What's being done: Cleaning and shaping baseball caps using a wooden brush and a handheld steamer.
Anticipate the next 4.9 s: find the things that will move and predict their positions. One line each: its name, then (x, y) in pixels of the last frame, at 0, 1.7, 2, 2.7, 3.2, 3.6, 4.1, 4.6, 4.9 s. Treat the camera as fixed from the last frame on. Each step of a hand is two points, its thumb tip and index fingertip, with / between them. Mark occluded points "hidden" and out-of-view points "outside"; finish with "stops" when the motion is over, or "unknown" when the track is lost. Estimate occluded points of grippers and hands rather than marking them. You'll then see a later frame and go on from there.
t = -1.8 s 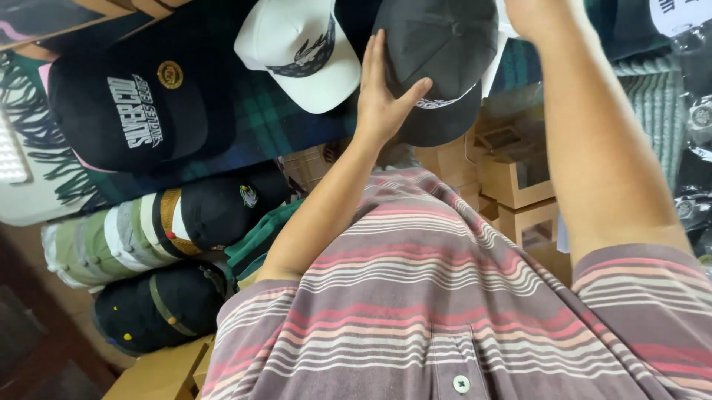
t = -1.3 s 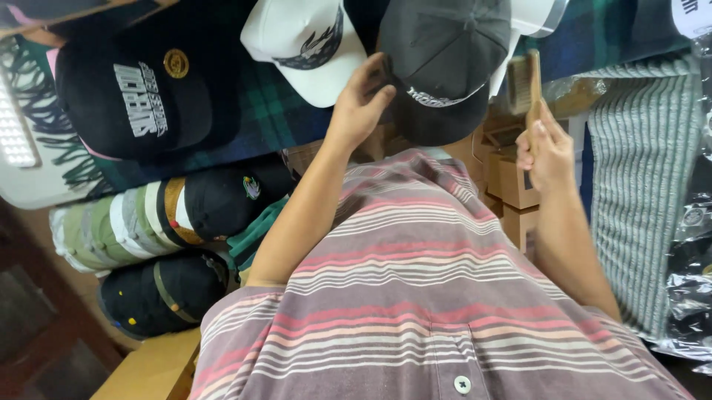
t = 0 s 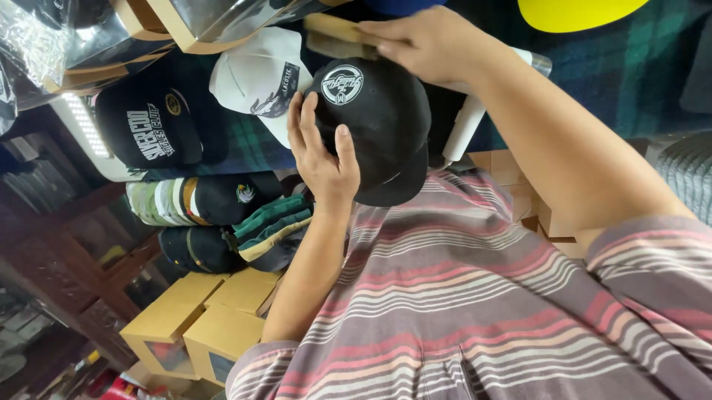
wooden brush: (343, 36) (351, 151) (354, 19) (381, 11) (491, 93) (485, 107) (359, 180) (417, 204) (328, 180)
black baseball cap with round white logo: (369, 124) (369, 140) (366, 132) (367, 129) (386, 113) (392, 121) (393, 118) (400, 114) (391, 114)
left hand: (338, 127)/(312, 98) (351, 181)/(356, 170) (356, 179)/(365, 166) (354, 176)/(362, 171) (360, 172)/(364, 162) (358, 179)/(364, 168) (354, 177)/(366, 174) (361, 180)/(370, 174) (355, 201)/(364, 184)
right hand: (388, 48)/(368, 29) (362, 130)/(368, 120) outside (400, 13)/outside (486, 134)/(502, 101) (483, 149)/(497, 126) (373, 214)/(368, 198) (422, 237)/(415, 223) (347, 215)/(342, 202)

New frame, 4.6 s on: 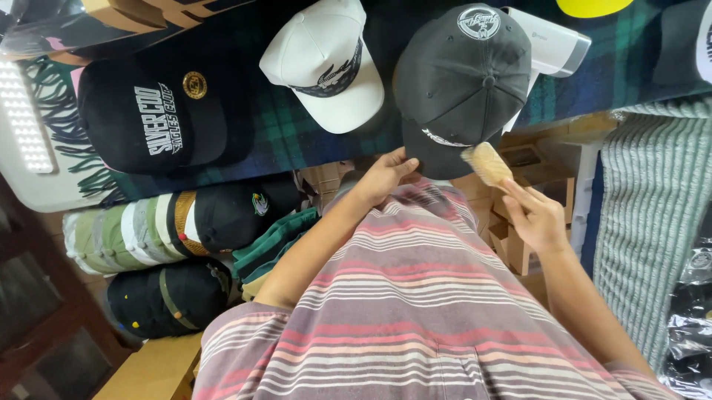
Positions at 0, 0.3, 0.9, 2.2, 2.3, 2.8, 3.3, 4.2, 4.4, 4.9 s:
wooden brush: (491, 167) (414, 146) (428, 172) (461, 171) (427, 153) (490, 174) (490, 104) (415, 134) (392, 125) outside
black baseball cap with round white logo: (463, 87) (461, 83) (452, 89) (460, 87) (459, 84) (452, 89) (451, 86) (460, 90) (453, 104) (457, 81)
left hand: (417, 160)/(424, 154) (416, 181)/(425, 161) (405, 137)/(420, 143) (439, 161)/(437, 157) (432, 165)/(433, 160) (420, 164)/(421, 158) (425, 162)/(422, 155) (422, 159)/(421, 141) (423, 156)/(416, 139) (425, 153)/(416, 137)
right hand: (498, 199)/(493, 185) (438, 179)/(430, 167) (452, 201)/(446, 190) (466, 212)/(464, 192) (449, 188)/(439, 175) (493, 211)/(501, 191) (502, 147)/(513, 124) (441, 118)/(437, 130) (421, 96)/(428, 95) outside

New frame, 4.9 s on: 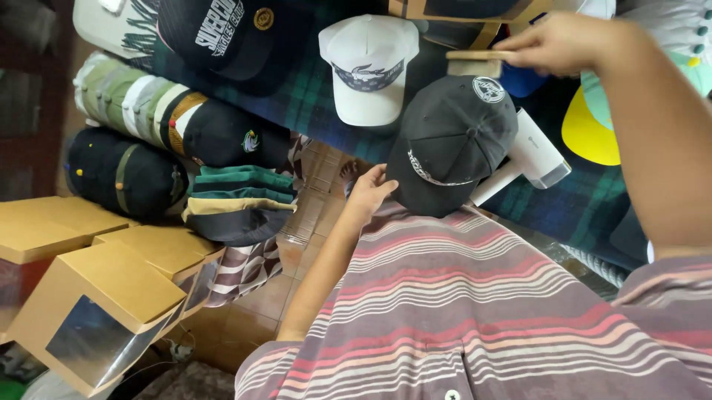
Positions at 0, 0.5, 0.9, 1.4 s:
wooden brush: (478, 61) (513, 172) (515, 151) (513, 100)
black baseball cap with round white logo: (453, 142) (450, 140) (441, 140) (479, 147)
left hand: (398, 182)/(399, 167) (406, 178)/(405, 163) (406, 175)/(392, 153) (451, 129)/(452, 106)
right hand: (506, 61)/(503, 54) (517, 214)/(525, 192) (505, 192)/(523, 169) (526, 125)/(526, 101)

